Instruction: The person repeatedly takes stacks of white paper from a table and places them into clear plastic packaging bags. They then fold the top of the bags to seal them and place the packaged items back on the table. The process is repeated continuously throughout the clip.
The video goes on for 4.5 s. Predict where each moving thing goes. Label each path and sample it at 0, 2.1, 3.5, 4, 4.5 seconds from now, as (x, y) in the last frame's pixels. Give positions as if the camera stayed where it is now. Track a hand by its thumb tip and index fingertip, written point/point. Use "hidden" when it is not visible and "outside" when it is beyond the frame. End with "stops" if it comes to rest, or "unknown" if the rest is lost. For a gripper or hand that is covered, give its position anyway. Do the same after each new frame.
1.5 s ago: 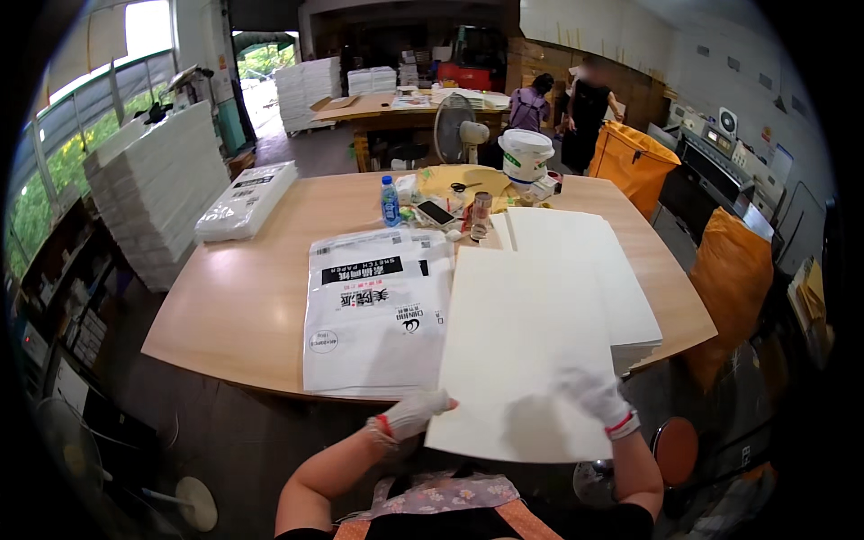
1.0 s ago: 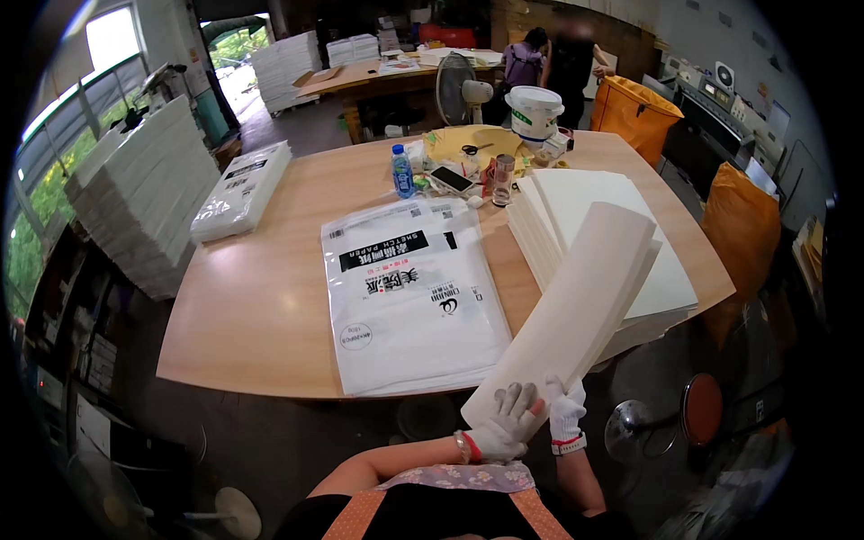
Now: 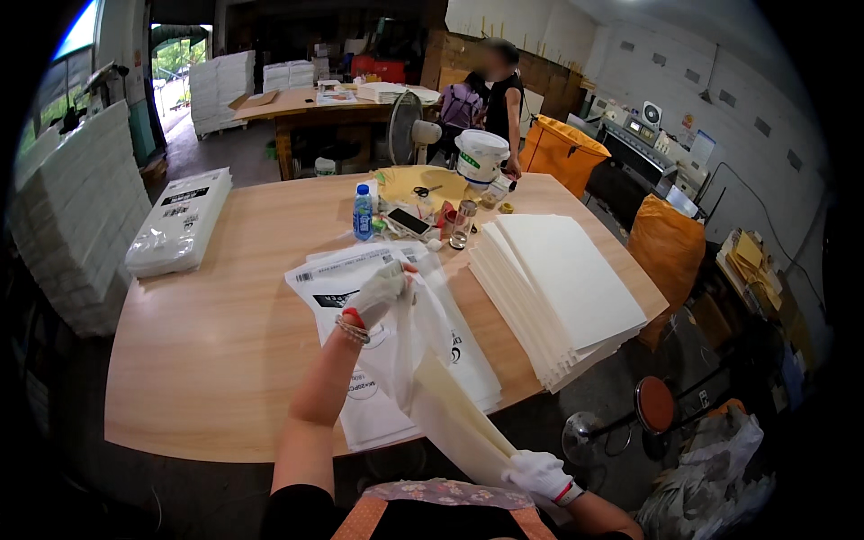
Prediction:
printed clear plastic bag: (391, 331) (248, 358) (254, 375) stops
bundle of white paper sheets: (570, 277) (570, 277) (523, 353) (521, 366) (505, 400)
printed clear plastic bag: hidden (407, 330) (407, 330) (407, 330) (390, 332)
left hand: (412, 282)/(416, 280) (182, 444)/(186, 434) (492, 388)/(494, 375) (490, 440)/(495, 411) (414, 367)/(414, 370)
right hand: (507, 476)/(518, 469) (335, 444)/(334, 449) (590, 375)/(582, 364) (524, 402)/(527, 397) (529, 455)/(538, 445)

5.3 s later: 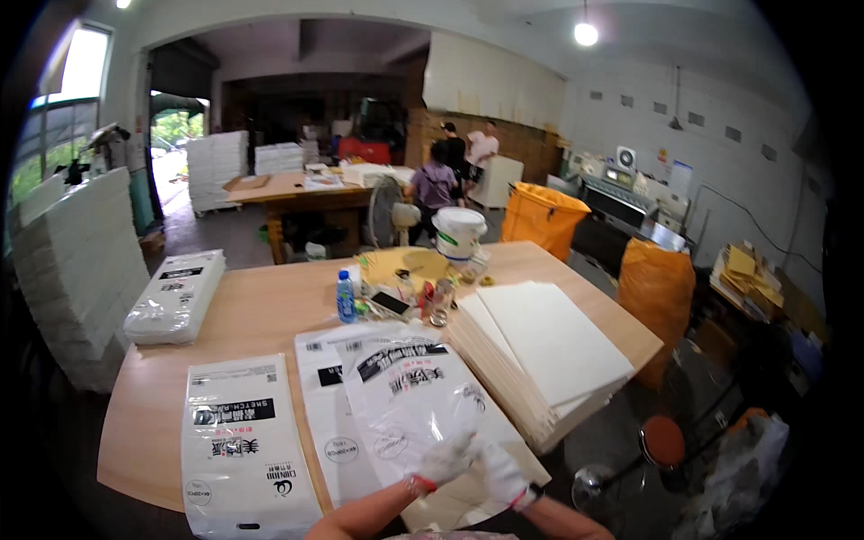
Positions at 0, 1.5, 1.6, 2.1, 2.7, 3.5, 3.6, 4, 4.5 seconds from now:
printed clear plastic bag: (421, 402) (264, 419) (233, 432) (245, 445) stops
bundle of white paper sheets: (556, 340) (556, 340) (556, 340) (556, 340) (549, 370) (526, 434) (528, 435) (452, 479) (472, 477)
printed clear plastic bag: (331, 418) (331, 418) (331, 418) (331, 418) (331, 418) (331, 418) (382, 409) (374, 407) (409, 397)
left hand: (475, 459)/(479, 434) (196, 503)/(201, 498) (171, 488)/(172, 481) outside (484, 448)/(491, 448) (423, 478)/(413, 469) (399, 472)/(390, 468) (404, 404)/(403, 409) (498, 447)/(496, 434)
right hand: (489, 460)/(488, 452) (359, 490)/(349, 492) (314, 512)/(313, 520) (501, 423)/(507, 396) (530, 434)/(530, 426) (525, 472)/(530, 464) (531, 484)/(537, 474) (494, 533)/(509, 528) (491, 474)/(507, 465)

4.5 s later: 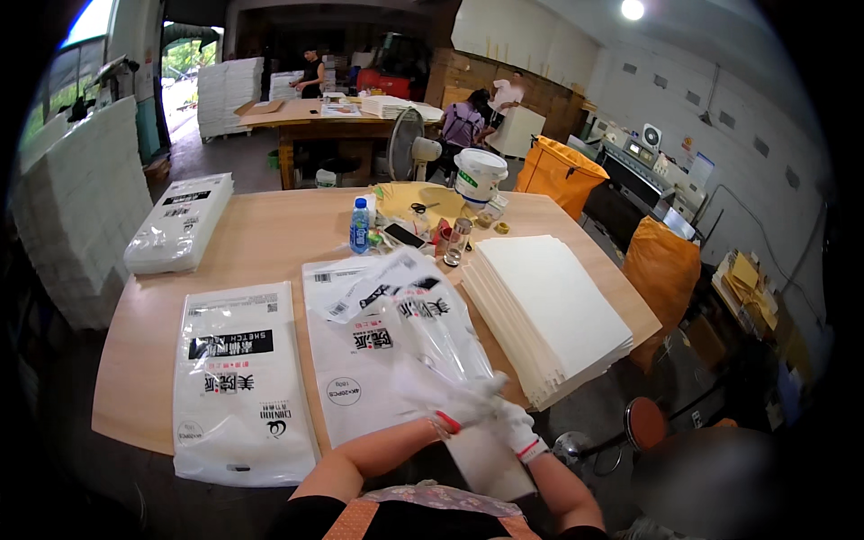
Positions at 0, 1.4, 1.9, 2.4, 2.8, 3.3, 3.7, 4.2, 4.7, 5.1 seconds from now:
printed clear plastic bag: (421, 337) (410, 406) (401, 387) (234, 364) (238, 380) stops
bundle of white paper sheets: (556, 300) (556, 300) (556, 300) (556, 300) (556, 300) (607, 279) (642, 338) (565, 375) (515, 388) (478, 414)
printed clear plastic bag: (344, 364) (344, 364) (344, 364) (344, 364) (344, 364) (344, 364) (344, 364) (344, 364) (385, 347) (403, 341)
left hand: (502, 399)/(500, 385) (362, 515)/(355, 510) (352, 466)/(356, 463) (177, 444)/(172, 439) (335, 428)/(325, 410) (432, 437)/(429, 423) (484, 408)/(490, 397) (479, 461)/(485, 429) (412, 390)/(412, 394) (452, 306)/(451, 297)
right hand: (489, 425)/(505, 418) (506, 463)/(500, 460) (498, 442)/(497, 443) (325, 450)/(320, 455) (388, 441)/(390, 435) (568, 369)/(570, 357) (533, 422)/(528, 415) (507, 424)/(510, 418) (519, 477)/(525, 470) (497, 499)/(506, 493)

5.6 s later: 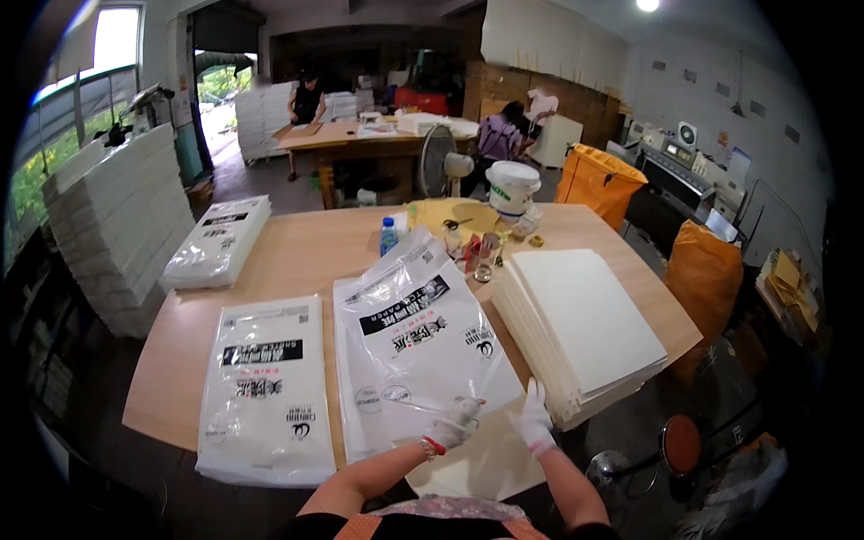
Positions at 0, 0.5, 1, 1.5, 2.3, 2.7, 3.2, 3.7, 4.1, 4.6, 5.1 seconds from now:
bundle of white paper sheets: (466, 439) (436, 431) hidden hidden hidden hidden hidden hidden hidden hidden hidden
printed clear plastic bag: (425, 344) (411, 337) (426, 410) (374, 388) (267, 387) stops
bundle of white paper sheets: (589, 316) (589, 316) (589, 316) (589, 316) (589, 316) (597, 309) (560, 401) (543, 405) (498, 437) (459, 445) (456, 443)
printed clear plastic bag: (362, 398) (362, 398) (362, 398) (362, 398) (362, 398) (362, 398) (362, 398) (362, 398) (403, 363) (417, 350) (440, 355)
left hand: (472, 420)/(479, 402) (364, 408)/(360, 397) (357, 499)/(358, 493) (301, 460)/(306, 464) (393, 445)/(389, 425) (450, 437)/(450, 426) (477, 431)/(483, 419) (476, 462)/(478, 445) (432, 405)/(431, 409) (456, 318)/(460, 316) (481, 414)/(486, 407)
right hand: (515, 402)/(528, 380) (504, 378)/(504, 364) (514, 480)/(515, 456) (452, 443)/(443, 437) (505, 409)/(511, 395) (591, 372)/(598, 359) (579, 433)/(567, 434) (535, 446)/(543, 439) (529, 494)/(533, 488) (507, 518)/(517, 517) (495, 432)/(503, 415)

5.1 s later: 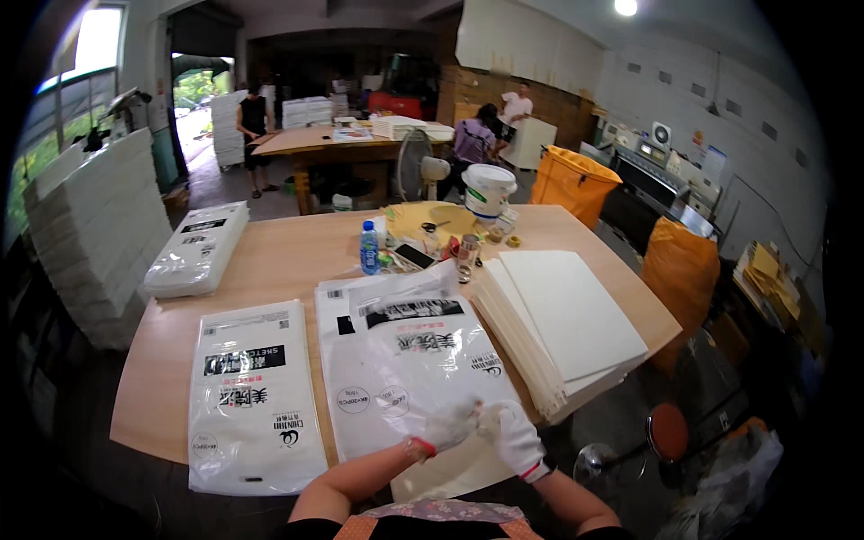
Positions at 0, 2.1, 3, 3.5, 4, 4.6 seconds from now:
printed clear plastic bag: (429, 354) (255, 393) stops
bundle of white paper sheets: (574, 312) (574, 312) (535, 391) (524, 400) (478, 431) (479, 450)
printed clear plastic bag: (344, 371) (344, 371) (344, 371) (344, 371) (385, 358) (418, 362)
left hand: (473, 410)/(477, 404) (268, 521)/(266, 525) (484, 422)/(487, 420) (466, 470)/(477, 446) (411, 399)/(413, 399) (496, 398)/(503, 390)
right hand: (488, 427)/(495, 410) (471, 414)/(475, 397) (573, 433)/(567, 431) (519, 443)/(524, 436) (509, 493)/(520, 484) (506, 469)/(516, 464)

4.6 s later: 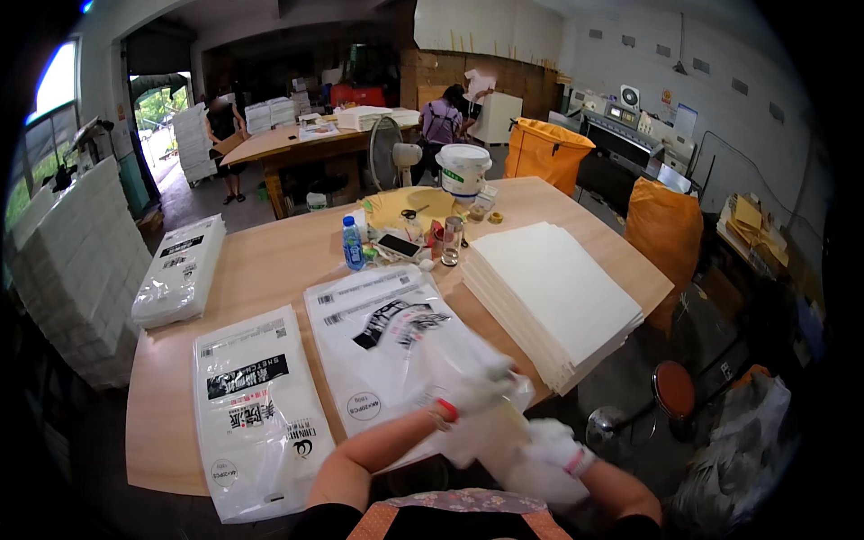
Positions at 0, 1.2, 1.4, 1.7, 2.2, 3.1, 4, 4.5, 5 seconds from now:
printed clear plastic bag: (425, 358) (429, 399) (429, 399) (281, 394) (264, 411) stops
bundle of white paper sheets: (556, 286) (556, 286) (556, 286) (556, 286) (556, 286) (533, 377) (528, 401) (473, 434) (469, 431)
printed clear plastic bag: hidden (403, 359) (403, 359) (403, 359) (403, 359) (403, 359) (398, 359) (410, 348) (440, 355)
left hand: (506, 380)/(511, 370) (385, 497)/(385, 496) (387, 479)/(391, 481) (235, 501)/(244, 502) (247, 521)/(245, 519) (482, 420)/(486, 404) (436, 410)/(431, 417) (435, 288)/(441, 286) (498, 410)/(494, 400)
right hand: (525, 448)/(534, 441) (537, 463)/(532, 459) (523, 441)/(514, 442) (393, 453)/(383, 446) (438, 431)/(435, 421) (590, 394)/(583, 396) (548, 457)/(555, 449) (520, 491)/(524, 491) (496, 418)/(490, 406)

